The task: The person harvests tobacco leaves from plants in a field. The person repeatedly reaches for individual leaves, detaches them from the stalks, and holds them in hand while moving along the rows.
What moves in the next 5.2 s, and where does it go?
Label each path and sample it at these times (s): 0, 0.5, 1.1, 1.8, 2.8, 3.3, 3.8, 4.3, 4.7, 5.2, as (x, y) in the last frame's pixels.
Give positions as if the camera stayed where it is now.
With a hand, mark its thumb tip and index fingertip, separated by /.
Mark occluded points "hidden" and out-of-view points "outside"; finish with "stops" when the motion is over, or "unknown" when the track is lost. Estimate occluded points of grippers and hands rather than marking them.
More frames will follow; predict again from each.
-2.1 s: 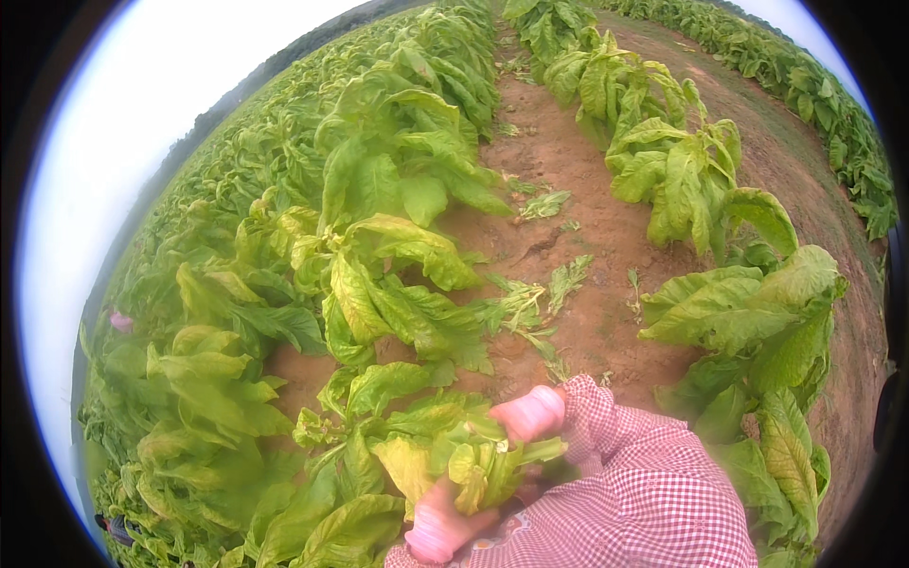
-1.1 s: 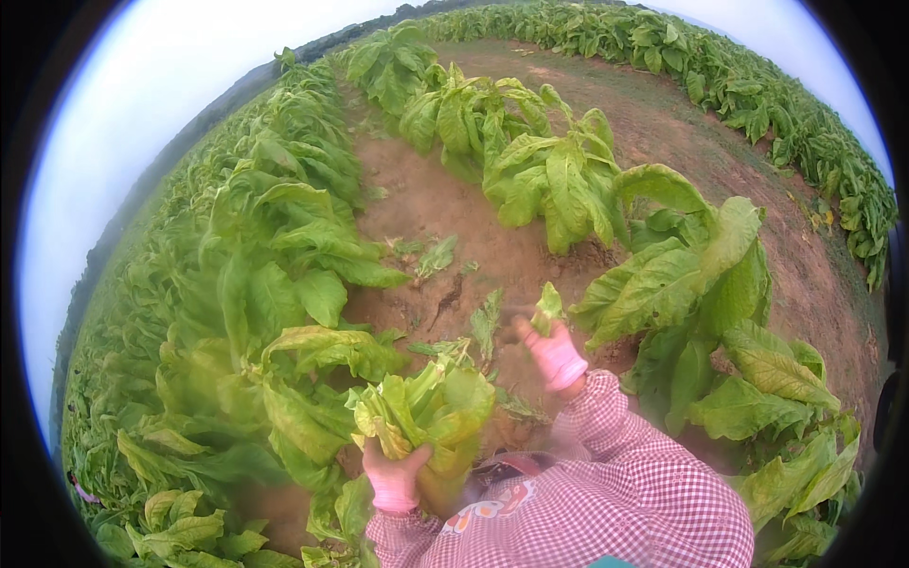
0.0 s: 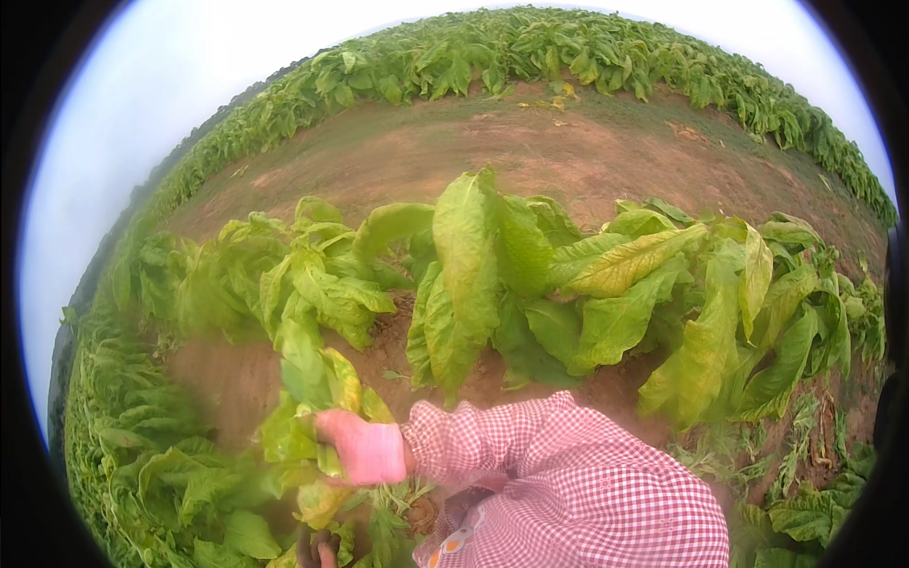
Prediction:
bunch of yellow-green tobacco leaves: (313, 419) (433, 75) (573, 197) stops
handful of tobacco leaves and shoots: (632, 260) (632, 260) (632, 260) (628, 280) (669, 279) (663, 322) (650, 193) (465, 395) (388, 429) (375, 440)
left hand: (325, 544)/(305, 531) (393, 443)/(379, 428) (451, 415)/(439, 392) (474, 401)/(466, 381) (484, 407)/(473, 389) (494, 406)/(485, 386) (503, 400)/(482, 367) (467, 422)/(453, 384) (420, 438)/(407, 413) (398, 441)/(386, 432)
right hand: (314, 469)/(297, 443) (479, 90)/(501, 89) (682, 217)/(686, 212) (682, 243)/(687, 245) (724, 223)/(714, 236) (704, 243)/(700, 247) (657, 234)/(655, 231) (467, 353)/(465, 346) (350, 419)/(348, 404) (450, 340)/(449, 333)

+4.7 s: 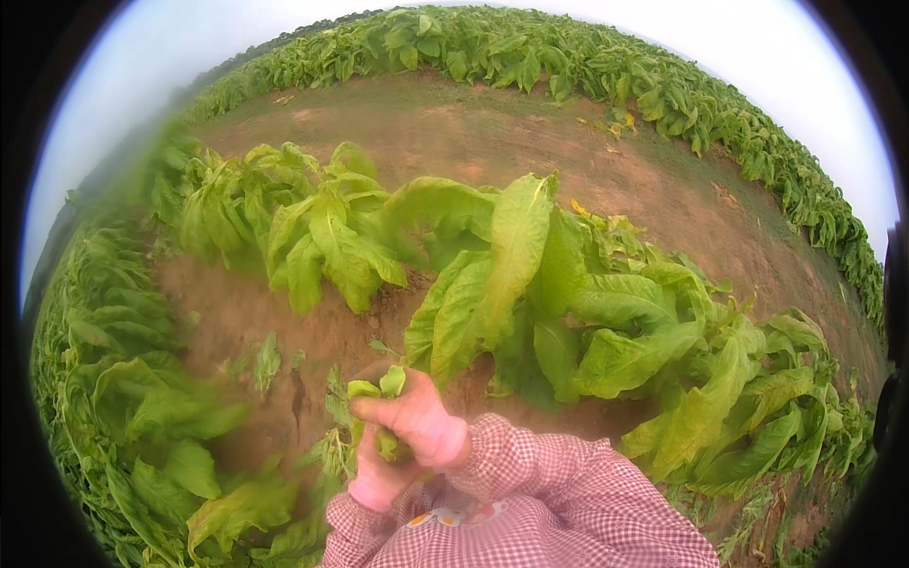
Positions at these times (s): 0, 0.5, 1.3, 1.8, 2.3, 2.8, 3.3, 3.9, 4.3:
handful of tobacco leaves and shoots: (381, 412) (359, 415) (327, 408) (335, 392) (358, 392) (377, 395) (373, 397) (375, 416) (382, 424)
long green tobacco leaf: (514, 248) (514, 248) (514, 248) (514, 248) (514, 248) (514, 248) (549, 176) (561, 98) hidden
left hand: (420, 437)/(411, 406) (388, 429)/(378, 415) (375, 389)/(363, 379) (385, 375)/(373, 364) (391, 384)/(373, 377) (407, 389)/(382, 387) (411, 388)/(396, 377) (410, 397)/(393, 394) (414, 399)/(396, 396)
right hand: (354, 402)/(355, 384) (479, 343)/(477, 334) (536, 224)/(542, 226) (542, 272)/(546, 266) (544, 277)/(550, 274) (566, 323)/(574, 326) (548, 203)/(565, 191) (546, 191)/(556, 199) (559, 251)/(565, 263)

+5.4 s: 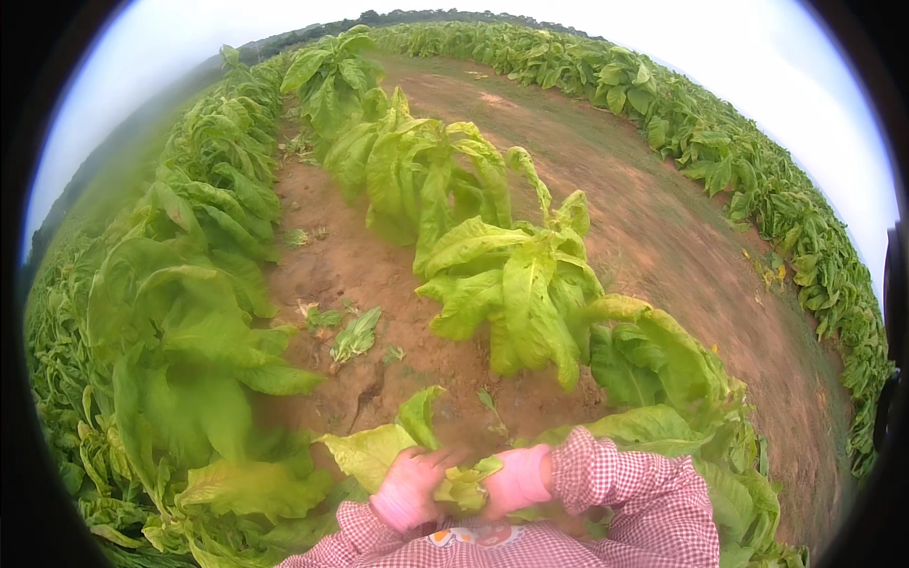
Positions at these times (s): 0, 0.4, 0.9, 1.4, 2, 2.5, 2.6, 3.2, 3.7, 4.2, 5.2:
handful of tobacco leaves and shoots: (412, 457) (352, 409) (365, 400) (356, 301) (355, 298) (284, 324) (281, 331) (299, 288) (313, 274) (314, 271) (356, 257)
long green tobacco leaf: hidden (440, 316) (289, 292) (318, 223) (314, 237) hidden hidden hidden hidden hidden hidden
left hand: (459, 503)/(470, 455) (359, 430)/(347, 406) (368, 367)/(366, 346) (362, 285)/(372, 282) (376, 308)/(360, 280) (291, 329)/(289, 320) (312, 333)/(289, 320) (338, 315)/(297, 296) (345, 294)/(284, 284) (348, 298)/(282, 271) (356, 315)/(322, 272)
right hand: (487, 521)/(482, 498) (458, 325)/(476, 321) (315, 286)/(321, 277) (361, 202)/(361, 197) (367, 209)/(363, 183) (321, 338)/(302, 291) (317, 357)/(295, 295) (300, 295)/(293, 288) (325, 263)/(302, 285) (325, 244)/(302, 266) (359, 262)/(353, 230)

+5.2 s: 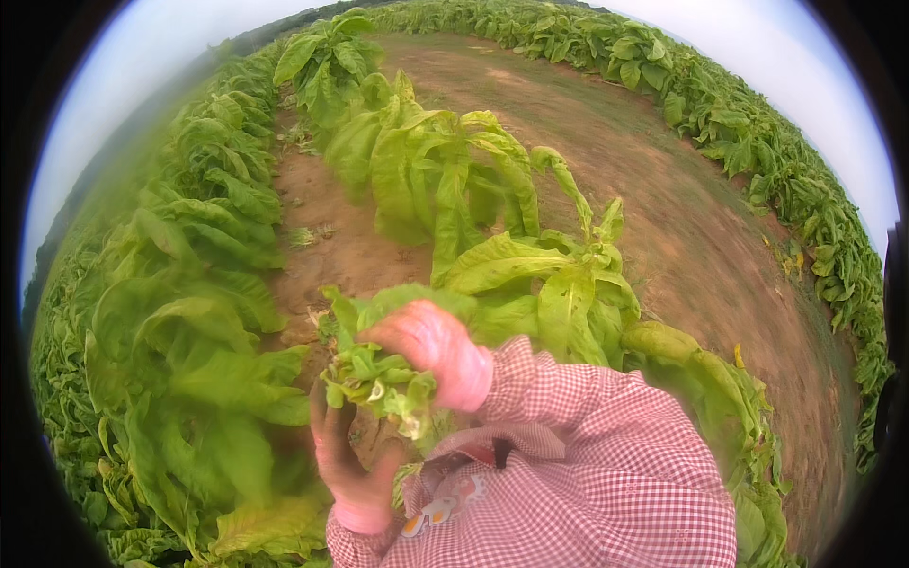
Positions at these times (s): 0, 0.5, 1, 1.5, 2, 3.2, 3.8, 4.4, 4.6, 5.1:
handful of tobacco leaves and shoots: (381, 372) (721, 166) hidden hidden hidden hidden hidden hidden hidden hidden
yellowed tobacco leaf: (270, 528) (270, 528) (270, 528) (270, 528) (270, 528) (270, 528) (270, 528) (250, 518) (251, 532) (254, 527)
left hand: (390, 437)/(338, 388) (339, 491)/(315, 472) (327, 553)/(302, 546) outside (305, 543)/(301, 552) (218, 542)/(234, 557) (235, 559)/(247, 553) (235, 543)/(247, 549) (228, 549)/(238, 549) (198, 514)/(207, 506)
right hand: (385, 375)/(370, 334) (716, 196)/(720, 150) (532, 350)/(536, 323) (452, 375)/(450, 354) (366, 352)/(361, 340) (339, 344)/(340, 338) (333, 347)/(335, 346) (331, 346)/(338, 342) (327, 354)/(331, 350) (229, 473)/(207, 467)

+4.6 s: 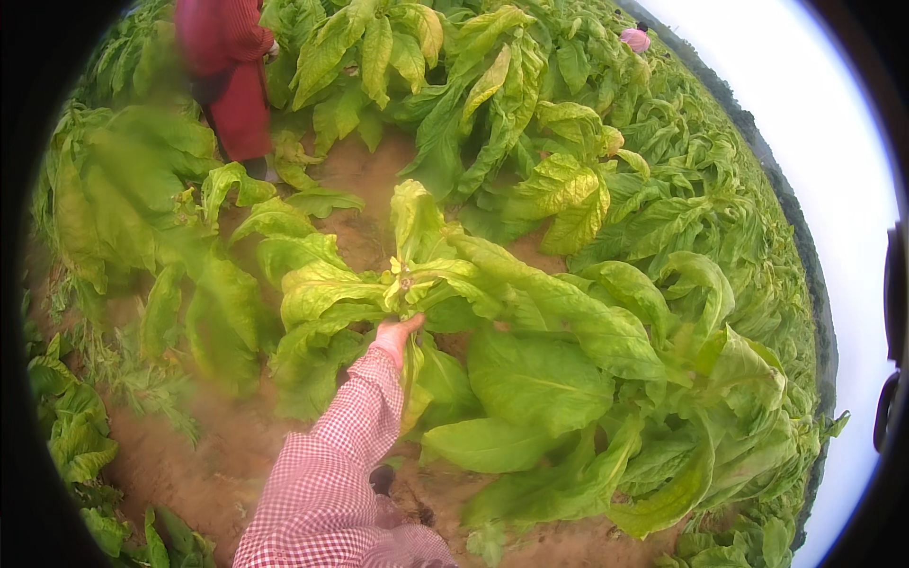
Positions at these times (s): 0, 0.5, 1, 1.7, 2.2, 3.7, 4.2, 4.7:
yellowed tobacco leaf: (415, 386) (401, 481) (452, 504) (483, 522) (585, 553) outside outside outside
broad pale green tobacco leaf: (746, 369) (746, 369) (746, 369) (746, 369) (746, 369) (711, 356) (644, 357) (621, 331)
left hand: (419, 318)/(413, 320) (478, 441)/(478, 443) (390, 288)/(401, 250) (376, 298)/(366, 289) (578, 547)/(575, 530) (696, 423)/(710, 403) (639, 447)/(638, 420) (620, 419)/(625, 404)
right hand: outside (485, 526)/(520, 474) (472, 524)/(495, 491) (487, 550)/(513, 523) outside/(566, 543) outside outside outside

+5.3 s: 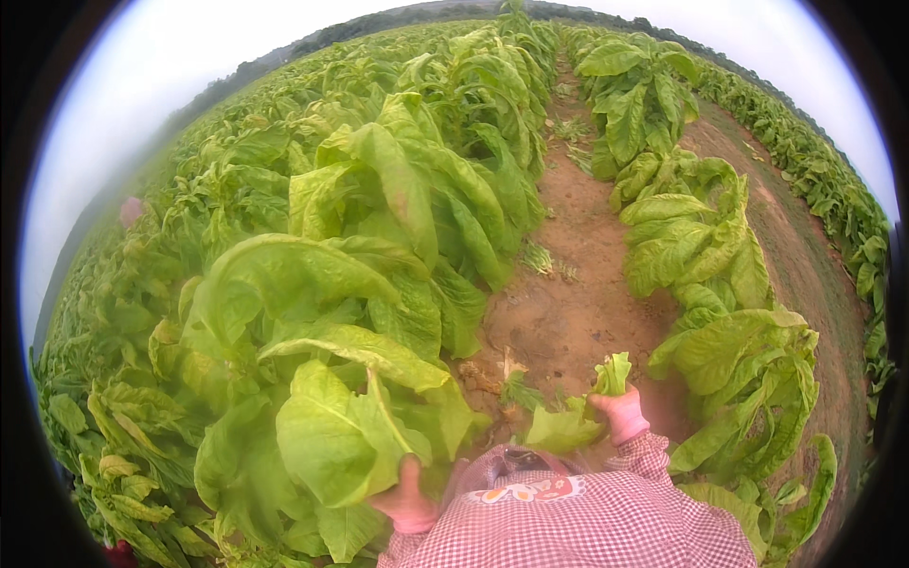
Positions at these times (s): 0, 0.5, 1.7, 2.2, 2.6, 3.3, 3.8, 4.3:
yellowed tobacco leaf: (575, 416) (598, 367) (644, 269) (813, 280) hidden hidden hidden hidden
broad pale green tobacco leaf: (338, 433) (512, 348) (651, 260) (753, 337) (733, 355) hidden hidden hidden
left hand: (414, 449)/(365, 435) (537, 409)/(520, 376) (605, 339)/(604, 326) (617, 329)/(612, 321) (607, 268)/(603, 260) (544, 226)/(534, 222) (568, 181)/(558, 178) (515, 154)/(498, 153)
right hand: (591, 397)/(602, 381) (551, 378)/(566, 357) (720, 244)/(719, 240) (826, 306)/(835, 307) (803, 310)/(808, 308) (633, 257)/(635, 257) (620, 215)/(620, 216) (618, 216)/(616, 217)

